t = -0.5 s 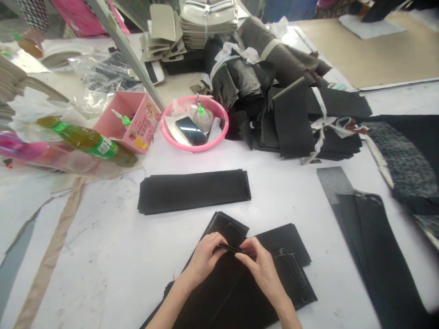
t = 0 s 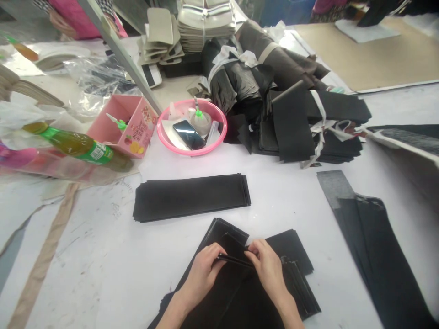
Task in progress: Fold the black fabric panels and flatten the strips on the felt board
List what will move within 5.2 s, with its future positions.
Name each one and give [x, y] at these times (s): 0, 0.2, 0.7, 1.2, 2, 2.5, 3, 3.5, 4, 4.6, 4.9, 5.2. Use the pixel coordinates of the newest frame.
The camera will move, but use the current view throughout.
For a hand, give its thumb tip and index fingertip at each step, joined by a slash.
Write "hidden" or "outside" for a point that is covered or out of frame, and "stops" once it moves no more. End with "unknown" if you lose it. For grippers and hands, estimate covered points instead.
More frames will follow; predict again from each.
stack of black fabric panels: [206, 285] [206, 289] [205, 287] [205, 286] [201, 285] [203, 282] [206, 278] [206, 277] [206, 277] [205, 278] [203, 277] [201, 277]
left hand: [226, 258]/[225, 263] [225, 256]/[225, 261] [220, 239]/[224, 235] [235, 252]/[229, 255] [221, 236]/[220, 241] [219, 231]/[219, 239] [218, 219]/[216, 228] [216, 230]/[218, 225] [212, 230]/[215, 227] [210, 235]/[213, 230] [213, 240]/[214, 228] [214, 240]/[212, 241]
right hand: [248, 252]/[250, 255] [245, 248]/[247, 251] [241, 245]/[240, 252] [238, 253]/[236, 260] [237, 245]/[243, 255] [244, 244]/[239, 247] [247, 237]/[245, 241] [245, 236]/[243, 234] [241, 237]/[237, 234] [237, 238]/[232, 236] [236, 243]/[229, 241] [237, 237]/[231, 241]

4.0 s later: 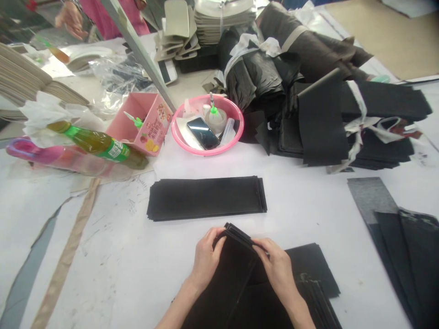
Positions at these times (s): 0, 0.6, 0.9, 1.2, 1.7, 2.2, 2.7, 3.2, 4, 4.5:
left hand: [225, 236]/[228, 233] [222, 242]/[226, 237] [225, 247]/[227, 235] [228, 249]/[226, 250] [227, 253]/[226, 256] [228, 248]/[228, 250] [226, 243]/[226, 229] [230, 251]/[231, 241] [234, 226]/[228, 229] [230, 225]/[227, 226]
right hand: [256, 246]/[251, 243] [252, 248]/[246, 245] [251, 255]/[244, 251] [253, 248]/[245, 251] [249, 241]/[249, 245] [247, 235]/[246, 240] [246, 242]/[241, 244] [242, 236]/[239, 236] [240, 230]/[242, 235] [241, 231]/[243, 231]

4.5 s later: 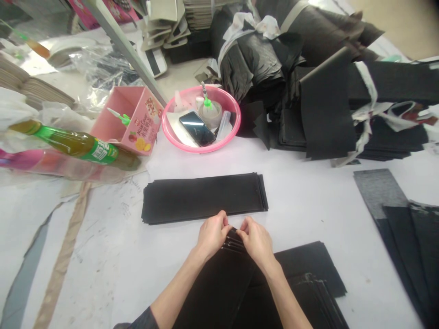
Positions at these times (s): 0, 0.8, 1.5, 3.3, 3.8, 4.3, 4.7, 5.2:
stack of black fabric panels: [214, 289] [212, 292] [214, 293] outside outside outside outside outside
second stack of black fabric panels: [273, 314] [273, 314] [273, 314] [273, 314] [273, 314] [273, 314] [273, 314] [299, 306]
right hand: [241, 231]/[243, 232] [249, 234]/[251, 235] [255, 238]/[258, 239] outside outside outside outside outside/[328, 316]

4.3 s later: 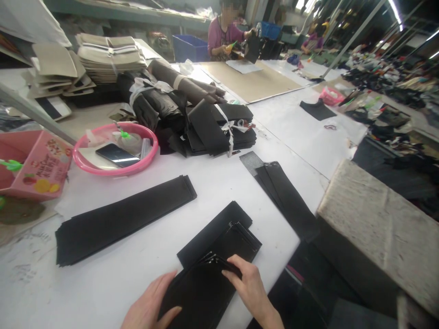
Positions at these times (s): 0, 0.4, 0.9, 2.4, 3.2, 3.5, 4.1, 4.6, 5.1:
stack of black fabric panels: [193, 300] [202, 297] [207, 282] [188, 257] stops
second stack of black fabric panels: [233, 247] [233, 247] [236, 239] [232, 263] [234, 267] [235, 270] [238, 268] stops
right hand: [225, 270]/[226, 271] [239, 255]/[235, 251] [249, 245]/[241, 234] [258, 253]/[250, 242] [251, 248]/[251, 248] [251, 248]/[252, 246] [250, 255]/[250, 259] [254, 246]/[251, 243] [251, 247]/[250, 243]

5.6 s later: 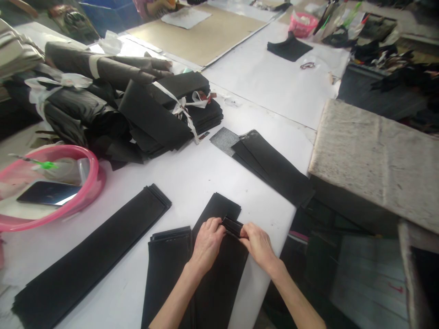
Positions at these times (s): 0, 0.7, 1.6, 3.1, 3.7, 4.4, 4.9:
stack of black fabric panels: [166, 285] [166, 285] [166, 285] [166, 285] [166, 285] [158, 308] outside
second stack of black fabric panels: [219, 281] [221, 287] [218, 282] [220, 286] [215, 291] [217, 279] [228, 261]
left hand: [223, 232]/[224, 233] [223, 241]/[227, 239] [215, 249]/[225, 250] [226, 240]/[229, 240] [229, 247]/[230, 249] [179, 248]/[174, 236] [218, 280]/[215, 274]
right hand: [245, 238]/[243, 238] [244, 240]/[244, 242] [244, 237]/[244, 240] [244, 244]/[240, 244] [238, 254]/[236, 241] [232, 236]/[233, 229] [234, 236]/[232, 233]

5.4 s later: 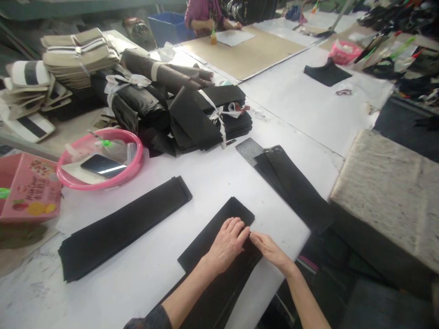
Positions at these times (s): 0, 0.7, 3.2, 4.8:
stack of black fabric panels: [209, 297] outside outside outside
second stack of black fabric panels: [226, 292] outside outside outside
left hand: [243, 249]/[249, 230] outside/[199, 318] outside outside

